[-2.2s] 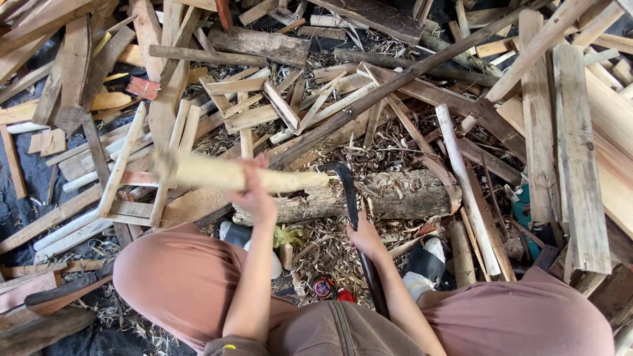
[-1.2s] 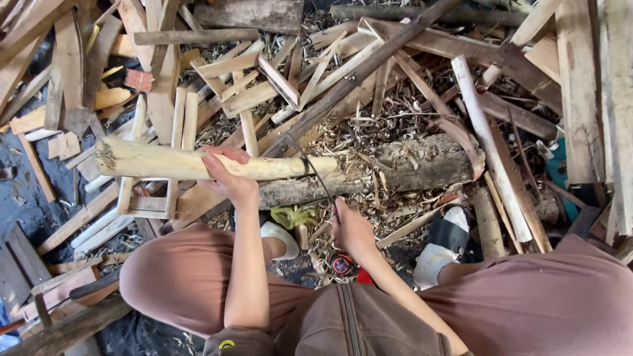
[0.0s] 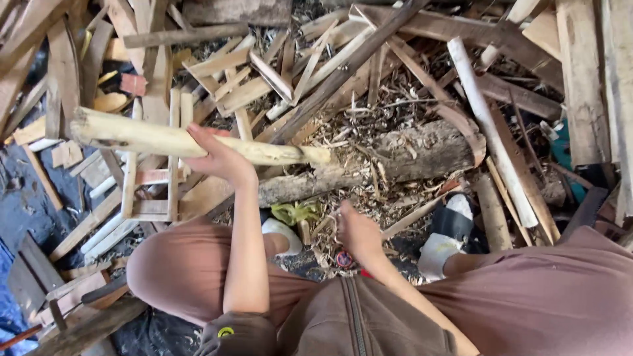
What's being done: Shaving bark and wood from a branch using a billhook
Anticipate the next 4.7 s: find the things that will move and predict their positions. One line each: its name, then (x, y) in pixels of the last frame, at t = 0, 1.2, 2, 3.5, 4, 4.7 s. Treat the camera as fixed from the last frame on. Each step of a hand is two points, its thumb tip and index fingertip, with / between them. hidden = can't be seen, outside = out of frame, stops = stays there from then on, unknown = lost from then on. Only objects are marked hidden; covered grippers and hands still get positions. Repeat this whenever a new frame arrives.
pale debarked branch: (201, 145) (203, 165) (203, 175) (320, 47) (320, 68) (311, 72)
dark curved billhook: (350, 220) (365, 212) (365, 214) (398, 193) (385, 192) (399, 191)
left hand: (182, 123)/(200, 136) (188, 149)/(202, 150) (208, 155)/(207, 159) (347, 31)/(332, 43) (342, 45)/(327, 53) (330, 47)/(320, 56)
right hand: (346, 223)/(348, 216) (353, 209)/(355, 206) (353, 209)/(353, 212) (396, 186)/(397, 184) (381, 188)/(384, 189) (385, 185)/(385, 193)

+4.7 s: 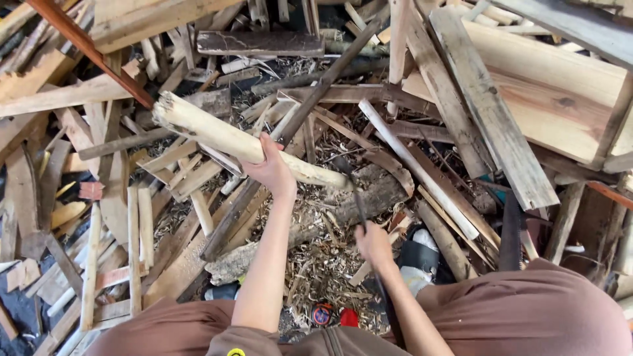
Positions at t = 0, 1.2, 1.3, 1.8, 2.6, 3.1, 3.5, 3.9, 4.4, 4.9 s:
pale debarked branch: (251, 149) (251, 154) (253, 149) (246, 143) (240, 170) (249, 174) (249, 160) (244, 167) (253, 161) (257, 178)
dark curved billhook: (366, 233) (364, 231) (360, 232) (330, 237) (328, 239) (365, 234) (362, 229) (354, 235) (361, 226) (341, 239)
left hand: (263, 128)/(257, 136) (270, 144)/(262, 139) (273, 141)/(258, 136) (237, 121)/(229, 118) (220, 147)/(218, 144) (226, 161)/(232, 159) (235, 148)/(241, 144) (230, 152)/(236, 147) (241, 147)/(245, 145) (236, 169)/(248, 160)
right hand: (352, 230)/(354, 238) (357, 226)/(359, 228) (358, 228)/(357, 233) (322, 232)/(326, 238) (325, 237)/(331, 239) (357, 230)/(359, 236) (350, 224)/(351, 230) (347, 231)/(350, 232) (351, 219)/(352, 226) (325, 231)/(326, 241)

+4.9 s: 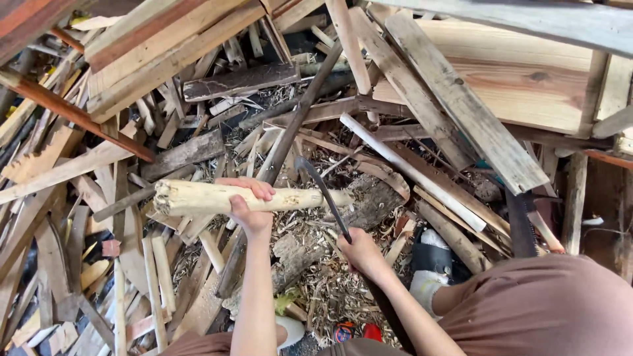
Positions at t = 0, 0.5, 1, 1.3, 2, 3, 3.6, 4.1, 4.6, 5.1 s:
pale debarked branch: (252, 200) (248, 205) (247, 205) (249, 199) (254, 183) (261, 201) (270, 197) (265, 204) (266, 198) (277, 191)
dark curved billhook: (352, 244) (358, 241) (347, 256) (367, 245) (378, 244) (352, 241) (353, 249) (362, 248) (359, 241) (351, 249)
left hand: (229, 195)/(241, 184) (228, 203)/(240, 189) (227, 198)/(238, 183) (235, 187)/(245, 177) (243, 170)/(250, 162) (249, 210)/(273, 190) (258, 203)/(265, 183) (251, 211)/(264, 192) (253, 205)/(265, 187) (292, 196)/(281, 167)
right hand: (335, 239)/(337, 249) (348, 235)/(348, 242) (336, 249)/(343, 251) (358, 237)/(363, 242) (360, 240)/(364, 245) (341, 242)/(349, 244) (342, 255)/(347, 254) (346, 250)/(351, 247) (347, 248)/(355, 247) (344, 251)/(350, 248)

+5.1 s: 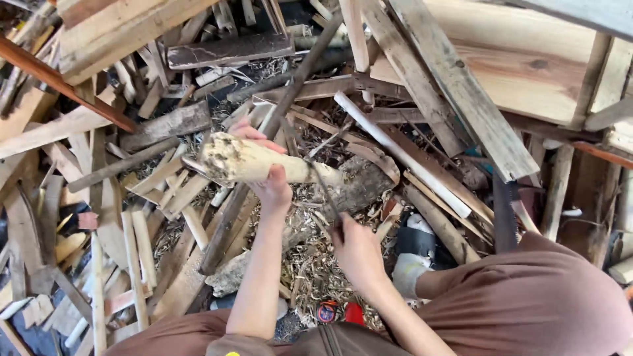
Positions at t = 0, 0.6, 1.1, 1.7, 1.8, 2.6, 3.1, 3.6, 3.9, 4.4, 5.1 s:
pale debarked branch: (272, 166) (250, 190) (250, 213) (234, 198) (253, 185) (241, 165) (250, 169) (253, 161) (252, 150) (255, 201) (252, 191)
dark curved billhook: (342, 231) (358, 224) (361, 228) (365, 223) (366, 222) (358, 223) (370, 218) (379, 219) (376, 205) (364, 227) (382, 218)
left hand: (289, 172)/(277, 142) (244, 192)/(212, 165) (212, 210)/(211, 213) (208, 176)/(194, 183) (231, 156)/(214, 162) (208, 138)/(204, 141) (232, 148)/(228, 150) (243, 144)/(236, 143) (237, 129)/(232, 130) (219, 194)/(222, 198) (210, 179)/(212, 183)
right hand: (335, 233)/(341, 230) (345, 224)/(353, 227) (350, 227)/(354, 231) (357, 219)/(361, 221) (362, 222)/(366, 219) (351, 217)/(357, 216) (366, 216)/(368, 210) (372, 214)/(374, 212) (367, 202)/(370, 203) (356, 224)/(360, 213) (378, 218)/(379, 219)

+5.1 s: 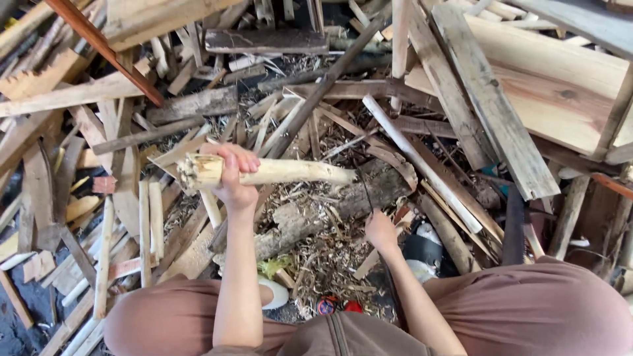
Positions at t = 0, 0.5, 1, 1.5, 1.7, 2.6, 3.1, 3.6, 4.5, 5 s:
pale debarked branch: (267, 171) (268, 155) (267, 127) (272, 132) (276, 124) (318, 93) (312, 95) (303, 100) (295, 112) (305, 107)
dark curved billhook: (375, 221) (356, 223) (363, 215) (371, 201) (368, 216) (389, 206) (393, 196) (389, 195) (376, 218) (382, 220)
left hand: (229, 152)/(228, 158) (244, 113)/(231, 118) (245, 90)/(213, 89) (245, 85)/(222, 86) (261, 72)/(229, 76) (319, 38)/(288, 33) (316, 40)/(287, 35) (305, 44)/(275, 36) (291, 69)/(274, 60) (308, 63)/(281, 45)
right hand: (371, 220)/(371, 221) (351, 218)/(351, 218) (359, 211)/(362, 210) (362, 196)/(367, 192) (362, 208)/(364, 213) (377, 198)/(375, 206) (378, 186)/(377, 195) (379, 185)/(378, 197) (372, 210)/(375, 217) (375, 213)/(374, 221)

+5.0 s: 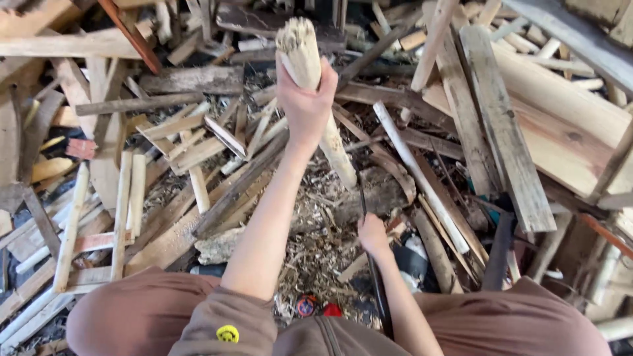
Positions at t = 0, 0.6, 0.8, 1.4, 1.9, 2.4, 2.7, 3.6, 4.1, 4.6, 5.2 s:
pale debarked branch: (318, 107) (309, 120) (288, 129) (279, 135) (281, 141) (207, 192) (224, 204) (218, 189) (213, 199) (216, 203) (218, 193)
dark curved billhook: (367, 225) (367, 231) (363, 222) (364, 225) (362, 226) (367, 226) (371, 228) (392, 209) (391, 208) (353, 231) (354, 231)
left hand: (328, 61)/(304, 38) (310, 66)/(287, 50) (278, 86)/(271, 84) (266, 107)/(255, 101) (271, 123)/(256, 116) (105, 191)/(115, 197) (82, 219)/(95, 215) (78, 233)/(94, 233) (71, 232)/(88, 233) (120, 200)/(138, 204) (174, 165)/(148, 171)
right hand: (361, 218)/(359, 226) (362, 221)/(364, 227) (354, 213)/(356, 221) (357, 217)/(359, 224) (360, 223)/(358, 231) (361, 221)/(358, 230) (363, 219)/(360, 227) (402, 231)/(363, 226) (384, 236)/(364, 214) (347, 227)/(343, 226) (348, 227)/(343, 226)

